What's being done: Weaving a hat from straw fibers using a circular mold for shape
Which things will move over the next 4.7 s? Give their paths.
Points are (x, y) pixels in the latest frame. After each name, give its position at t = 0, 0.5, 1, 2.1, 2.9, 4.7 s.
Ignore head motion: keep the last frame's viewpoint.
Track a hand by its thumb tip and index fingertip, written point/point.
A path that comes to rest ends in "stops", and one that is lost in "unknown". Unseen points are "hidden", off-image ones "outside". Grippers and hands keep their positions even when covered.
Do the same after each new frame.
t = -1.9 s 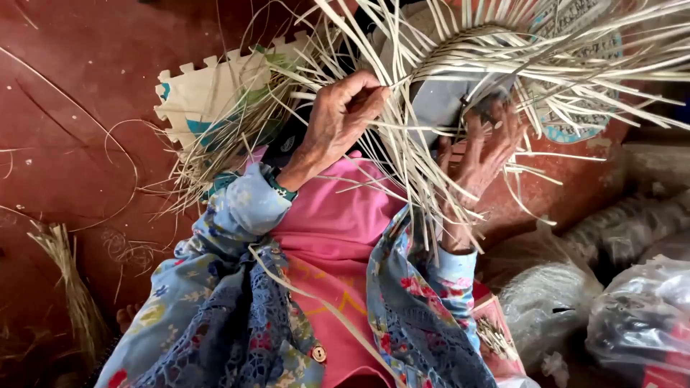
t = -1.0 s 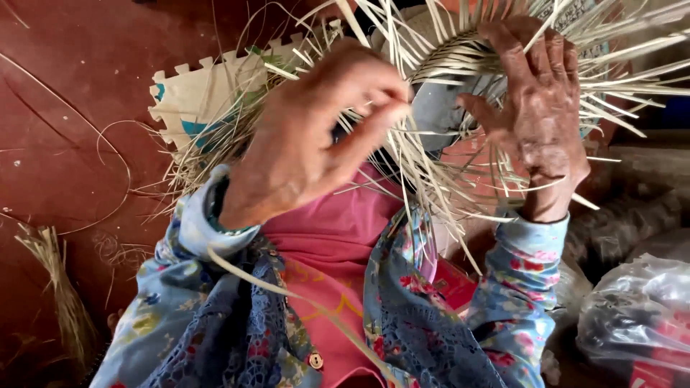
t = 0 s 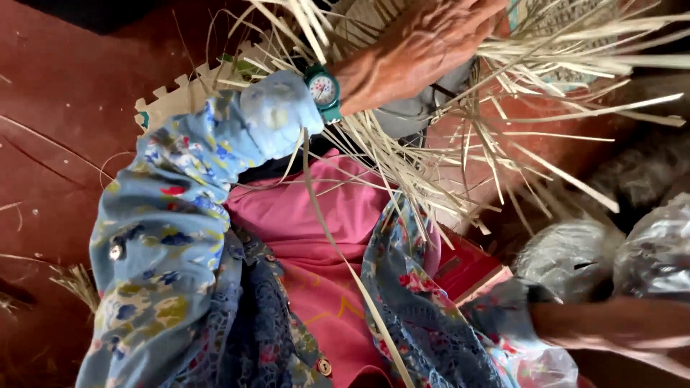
partly woven straw hat on a round gray mold: (420, 65) (418, 84) (407, 77) (403, 80) (397, 86) (434, 85)
left hand: (440, 41)/(492, 16) (444, 72)/(498, 56) (447, 70)/(497, 54) (422, 123)/(495, 83) (410, 117)/(464, 101) (449, 111)/(458, 123)
right hand: (543, 231)/(550, 218) (420, 150)/(428, 106) (601, 206)/(596, 183) (435, 122)/(486, 79) (450, 215)/(448, 206) unknown

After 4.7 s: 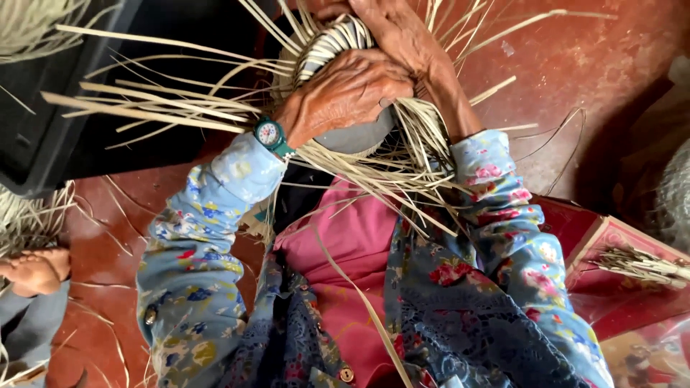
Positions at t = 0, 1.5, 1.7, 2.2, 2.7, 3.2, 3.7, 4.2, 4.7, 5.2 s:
partly woven straw hat on a round gray mold: (350, 81) (343, 85) (342, 84) (348, 86) (336, 89) (338, 97) (334, 97) (266, 105) (304, 101) (286, 109)
left hand: (382, 93)/(395, 99) (358, 102)/(344, 14) (355, 104)/(349, 18) (354, 104)/(360, 22) (354, 107)/(360, 22) (366, 118)/(379, 33) (369, 109)/(379, 44) (294, 161)/(276, 128) (279, 134)/(273, 140) (274, 143)/(277, 135)

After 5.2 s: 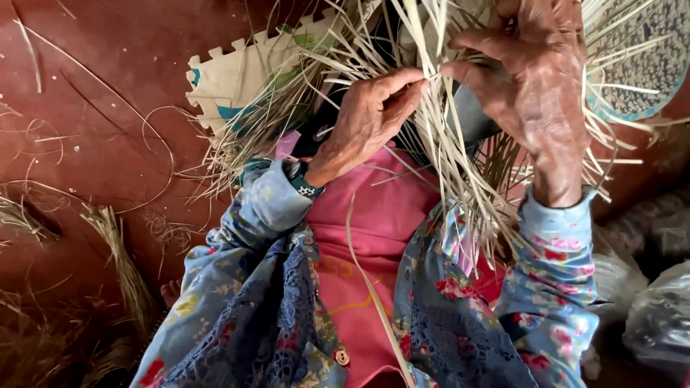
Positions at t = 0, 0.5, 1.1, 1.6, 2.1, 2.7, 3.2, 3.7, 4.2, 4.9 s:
partly woven straw hat on a round gray mold: (474, 70) (491, 84) (504, 93) (507, 89) (506, 61) (526, 70) (517, 73) (517, 81) (503, 92) (495, 83)
left hand: (426, 91)/(429, 83) (437, 92)/(441, 90) (441, 102)/(440, 105) (436, 97)/(437, 102) (417, 83)/(422, 87) (444, 92)/(443, 94) (440, 90)/(439, 97) (441, 87)/(447, 104) (441, 82)/(442, 95) (427, 89)/(437, 85)
right hand: (439, 62)/(455, 40) (449, 69)/(456, 57) (478, 37)/(488, 40) (476, 111)/(501, 65) (524, 89)/(539, 75) (558, 101)/(551, 104) (460, 133)/(500, 90) (457, 87)/(475, 79) (460, 82)/(472, 77) (447, 77)/(457, 66)

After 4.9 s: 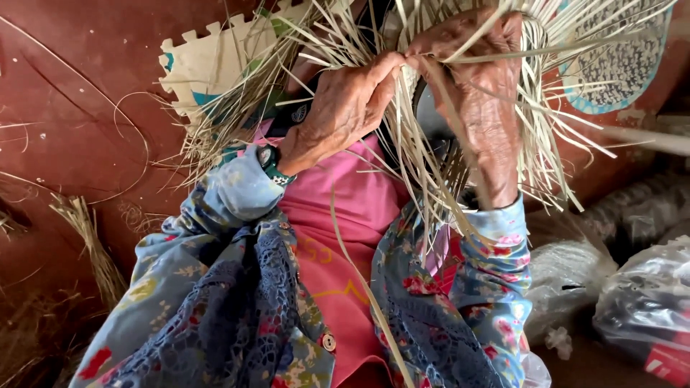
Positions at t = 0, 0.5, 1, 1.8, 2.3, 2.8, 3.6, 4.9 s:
partly woven straw hat on a round gray mold: (458, 70) (459, 65) (460, 60) (463, 60) (467, 59) (469, 56) (458, 59) (458, 61)
left hand: (393, 75)/(402, 71) (401, 62)/(392, 54) (400, 61)/(401, 60) (408, 62)/(397, 67) (408, 52)/(404, 60) (408, 53)/(401, 58) (415, 57)/(401, 60) (410, 53)/(393, 60)
right hand: (410, 62)/(421, 51) (409, 53)/(417, 54) (420, 51)/(413, 42) (409, 78)/(432, 65) (406, 99)/(415, 87) (409, 76)/(433, 58) (414, 25)/(436, 32) (412, 40)/(420, 35)

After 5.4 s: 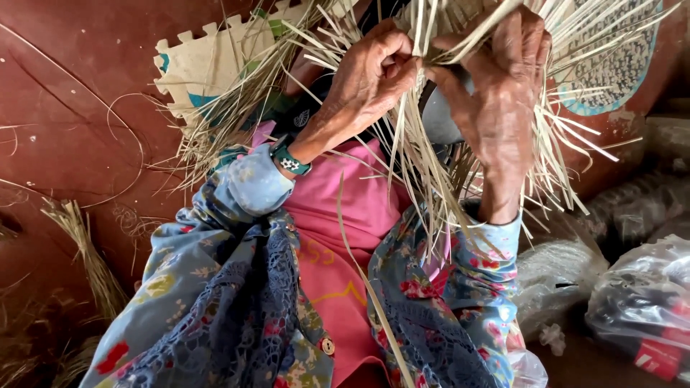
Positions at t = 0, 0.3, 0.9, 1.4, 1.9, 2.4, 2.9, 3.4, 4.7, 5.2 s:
partly woven straw hat on a round gray mold: (469, 70) (468, 68) (473, 70) (476, 69) (477, 71) (478, 70) (490, 73) stops
left hand: (414, 60)/(406, 70) (414, 61)/(412, 59) (415, 62)/(432, 43) (421, 52)/(414, 57) (433, 54)/(441, 53) (438, 62)/(438, 44) (426, 62)/(428, 45) (445, 51)/(445, 39) (441, 54)/(447, 27) (425, 57)/(454, 45)
right hand: (422, 66)/(440, 31) (427, 54)/(456, 35) (430, 35)/(450, 27) (436, 71)/(435, 60) (458, 29)/(472, 27) (453, 31)/(462, 21) (430, 109)/(428, 95) (482, 85)/(495, 70) (464, 74)/(480, 46) (453, 83)/(447, 89)

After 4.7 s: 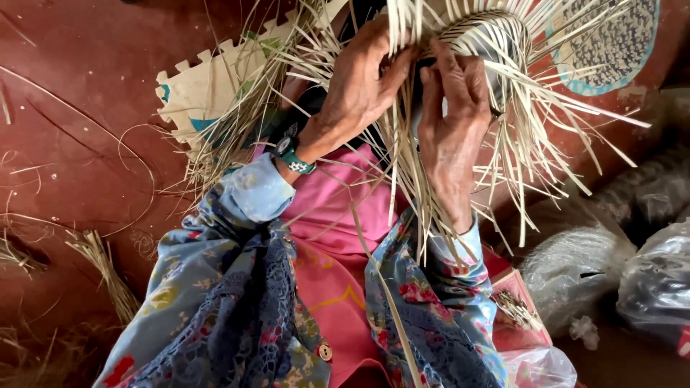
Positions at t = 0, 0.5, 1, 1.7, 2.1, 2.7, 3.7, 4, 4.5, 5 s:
partly woven straw hat on a round gray mold: (458, 65) (458, 65) (458, 68) (452, 68) (445, 69) (447, 73) (445, 66) (444, 61) (444, 55) (444, 61)
left hand: (409, 52)/(409, 26) (392, 57)/(416, 42) (402, 80)/(356, 66) (380, 66)/(380, 77) (376, 67)/(382, 78) (379, 65)/(384, 74) (382, 61)/(385, 61) (392, 57)/(387, 63) (386, 49)/(392, 57) (397, 50)/(396, 54)
right hand: (428, 69)/(438, 40) (418, 80)/(413, 86) (346, 134)/(323, 135) (402, 93)/(421, 45) (399, 52)/(398, 42) (391, 67)/(396, 54) (396, 57)/(405, 57) (405, 43)/(401, 36) (409, 46)/(411, 36) (399, 42)/(430, 38)

